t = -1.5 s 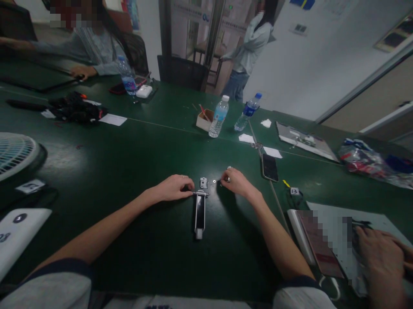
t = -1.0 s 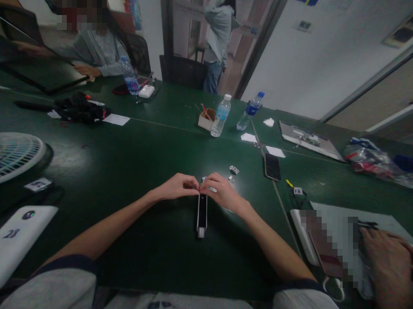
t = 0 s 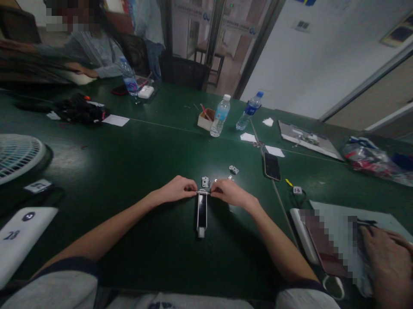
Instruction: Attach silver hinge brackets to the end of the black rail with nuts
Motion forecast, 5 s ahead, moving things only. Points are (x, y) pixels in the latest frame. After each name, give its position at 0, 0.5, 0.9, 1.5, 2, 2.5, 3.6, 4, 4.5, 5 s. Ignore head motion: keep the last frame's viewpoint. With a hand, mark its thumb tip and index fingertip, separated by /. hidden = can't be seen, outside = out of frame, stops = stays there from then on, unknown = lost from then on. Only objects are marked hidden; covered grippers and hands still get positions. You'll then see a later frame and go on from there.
small silver nut: (216, 180) (216, 180) (216, 180) (207, 188) (201, 188) hidden hidden hidden hidden hidden
left hand: (197, 195)/(198, 193) (197, 193)/(199, 186) (196, 189)/(198, 184) (200, 190)/(202, 188) (200, 192)/(201, 188) (191, 192)/(194, 193) stops
right hand: (213, 194)/(212, 195) (221, 180)/(219, 178) (218, 182)/(218, 182) (208, 190)/(208, 191) (201, 190)/(204, 190) (213, 188)/(215, 188) (214, 194)/(212, 195) stops

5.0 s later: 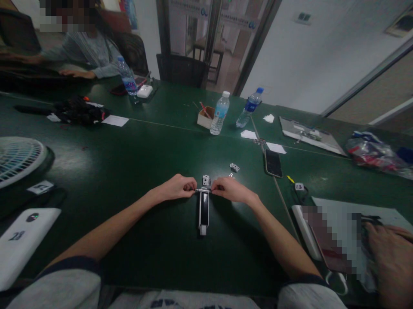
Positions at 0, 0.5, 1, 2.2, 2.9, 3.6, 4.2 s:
left hand: (194, 193)/(196, 191) (193, 193)/(196, 190) (196, 192)/(197, 190) (197, 193)/(197, 191) (197, 193)/(196, 191) (198, 195)/(198, 188) (204, 195)/(205, 194)
right hand: (214, 192)/(212, 194) (214, 192)/(212, 194) (215, 193)/(213, 195) (214, 191)/(212, 194) (243, 175)/(241, 174) (234, 183)/(234, 184) (207, 195)/(208, 196)

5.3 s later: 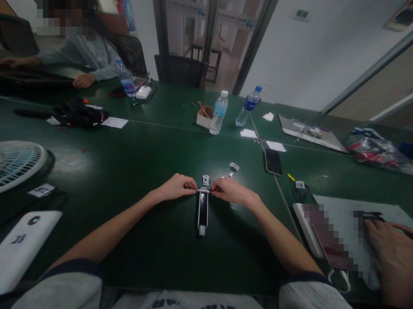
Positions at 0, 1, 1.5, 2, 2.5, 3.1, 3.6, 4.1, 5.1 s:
left hand: (196, 193)/(198, 191) (197, 193)/(199, 190) (197, 194)/(198, 189) (195, 188)/(196, 181) (201, 187)/(203, 183) (193, 185)/(197, 181) (193, 192)/(195, 192) (195, 191)/(197, 191) (197, 193)/(196, 190)
right hand: (214, 193)/(213, 194) (239, 172)/(237, 173) (235, 175)/(232, 174) (236, 179)/(237, 181) (204, 185)/(208, 180) (207, 183)/(209, 181) (216, 193)/(214, 195) stops

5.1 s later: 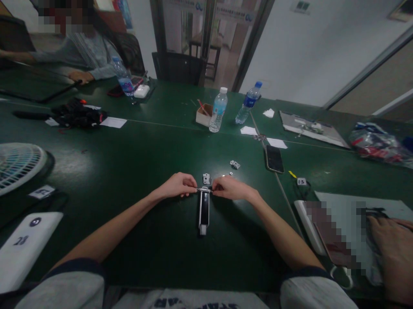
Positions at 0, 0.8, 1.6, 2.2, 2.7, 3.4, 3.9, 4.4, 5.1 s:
silver hinge bracket: (206, 179) (206, 179) (206, 179) (206, 179) (206, 179) (206, 179) (206, 179) (206, 179) (190, 185)
silver hinge bracket: (235, 164) (235, 164) (235, 164) (235, 164) (235, 164) (235, 164) (234, 165) (233, 166) (216, 187)
left hand: (198, 191)/(197, 189) (198, 192)/(197, 190) (199, 192)/(199, 192) (200, 195)/(199, 192) (201, 195)/(200, 192) (201, 194)/(201, 192) (202, 193)/(205, 187) (202, 188)/(207, 179) (191, 190)/(193, 185)
right hand: (215, 193)/(214, 194) (215, 193)/(214, 194) (215, 195)/(213, 196) (216, 195)/(213, 195) (215, 196)/(214, 196) (216, 195)/(215, 194) (226, 171)/(226, 170) (236, 166)/(237, 168) (220, 194)/(221, 199)

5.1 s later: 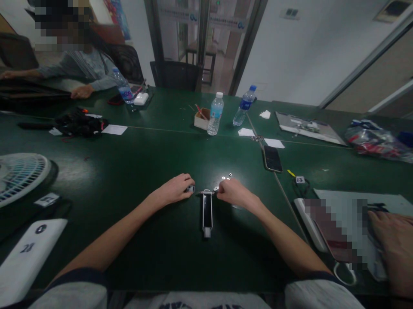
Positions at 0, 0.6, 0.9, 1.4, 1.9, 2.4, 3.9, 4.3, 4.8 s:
silver hinge bracket: (190, 188) (192, 195) (193, 195) (194, 196) (195, 196) (196, 196) hidden hidden hidden
left hand: (192, 193)/(194, 187) (195, 199)/(195, 193) stops
right hand: (220, 195)/(221, 200) (219, 196)/(220, 200) (218, 196)/(220, 199) (219, 196)/(220, 199) (218, 195)/(219, 197) (219, 196)/(220, 198) (232, 178)/(231, 176) (224, 183)/(223, 181) (227, 184)/(225, 183)

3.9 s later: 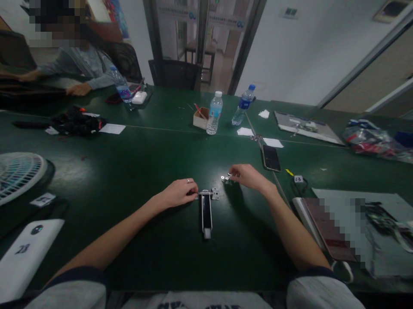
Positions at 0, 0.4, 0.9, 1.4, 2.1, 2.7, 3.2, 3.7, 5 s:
small silver nut: (226, 179) (223, 179) (223, 178) (214, 191) (213, 191) hidden hidden hidden hidden
right hand: (231, 177)/(230, 176) (223, 182)/(223, 181) (226, 184)/(224, 183) (217, 197)/(216, 195) (216, 194)/(215, 195) (216, 196)/(215, 194) (216, 193)/(213, 194) (216, 197)/(215, 195) (230, 178)/(228, 176)

